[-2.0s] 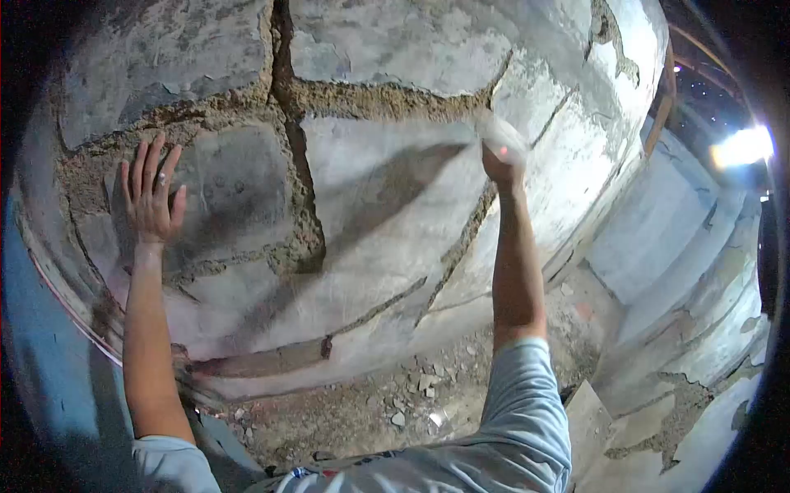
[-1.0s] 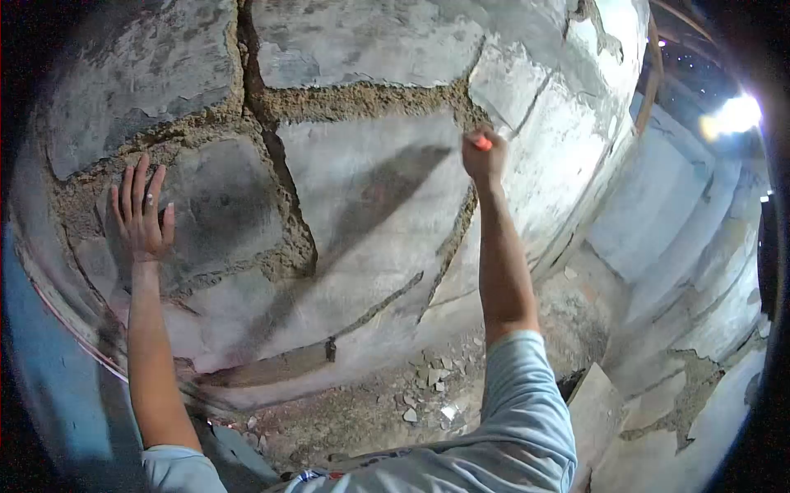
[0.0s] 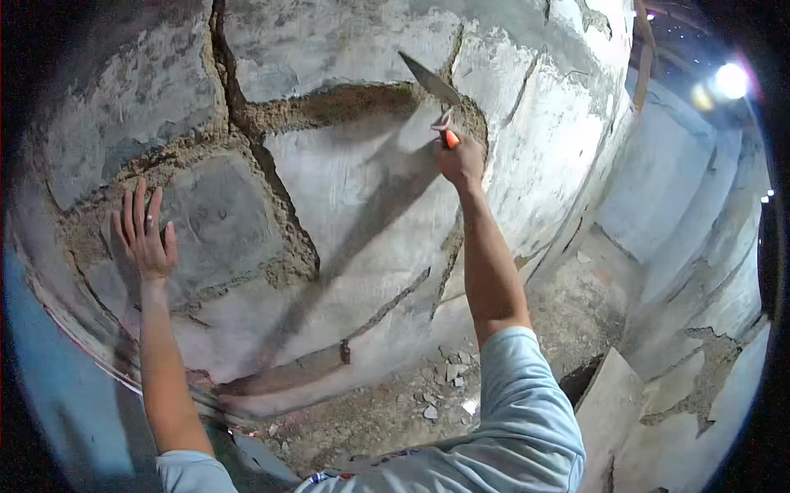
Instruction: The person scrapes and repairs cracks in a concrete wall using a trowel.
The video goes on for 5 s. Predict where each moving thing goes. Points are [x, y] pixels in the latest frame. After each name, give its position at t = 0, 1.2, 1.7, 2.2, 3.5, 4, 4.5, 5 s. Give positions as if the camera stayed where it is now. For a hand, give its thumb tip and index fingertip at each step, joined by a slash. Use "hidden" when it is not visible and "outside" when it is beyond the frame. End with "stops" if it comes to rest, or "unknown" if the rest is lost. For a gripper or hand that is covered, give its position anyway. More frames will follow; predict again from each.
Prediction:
metal trowel with orange handle: [441, 101] [447, 96] [513, 116] [458, 90] [502, 422] [529, 382] [544, 379] [563, 376]
left hand: [166, 219]/[158, 186] [166, 221]/[159, 187] [164, 218]/[157, 186] [168, 219]/[159, 186] [413, 146]/[424, 104] [450, 126]/[461, 93] [479, 179]/[499, 156] [455, 247]/[472, 221]
right hand: [445, 138]/[451, 135] [450, 134]/[455, 134] [465, 124]/[469, 125] [464, 127]/[468, 125] [481, 438]/[483, 438] [514, 410]/[516, 409] [535, 388]/[538, 389] [556, 397]/[559, 400]

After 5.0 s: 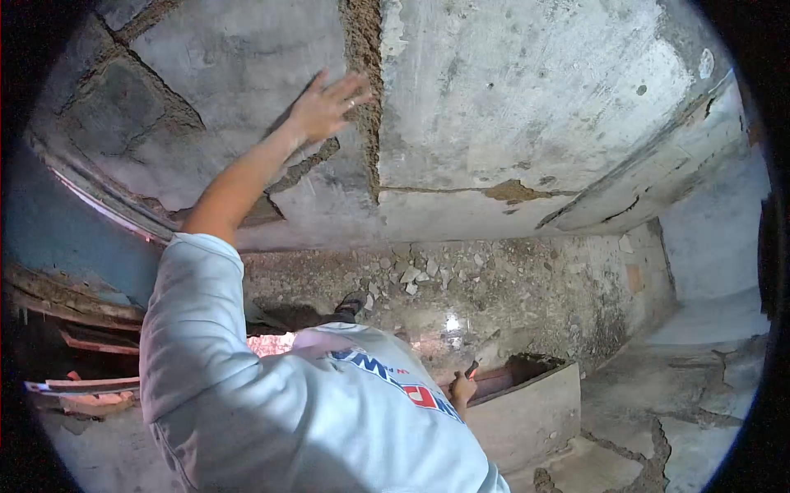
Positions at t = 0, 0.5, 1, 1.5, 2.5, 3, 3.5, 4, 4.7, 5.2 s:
metal trowel with orange handle: [481, 354] [464, 358] [449, 307] [374, 208] [381, 210] [371, 182] [374, 198] [370, 178] [389, 176] [368, 155]
left hand: [347, 118]/[371, 88] [329, 230]/[324, 227] [261, 72]/[260, 58] outside [298, 6]/outside outside outside outside outside outside
right hand: [457, 372]/[457, 377] [452, 368]/[452, 373] [441, 323]/[446, 321] [342, 219]/[343, 225] [344, 176]/[348, 176] [345, 181]/[346, 183] [345, 172]/[347, 174] stops

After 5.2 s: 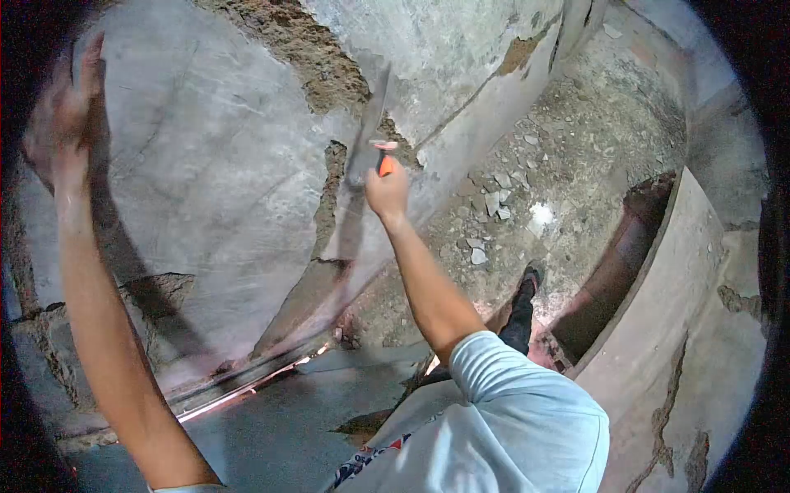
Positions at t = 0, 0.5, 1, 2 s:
metal trowel with orange handle: [383, 127] [439, 127] [386, 120] [472, 182]
right hand: [378, 167]/[382, 163] [379, 161]/[386, 155] [373, 160]/[380, 154] [451, 199]/[458, 205]

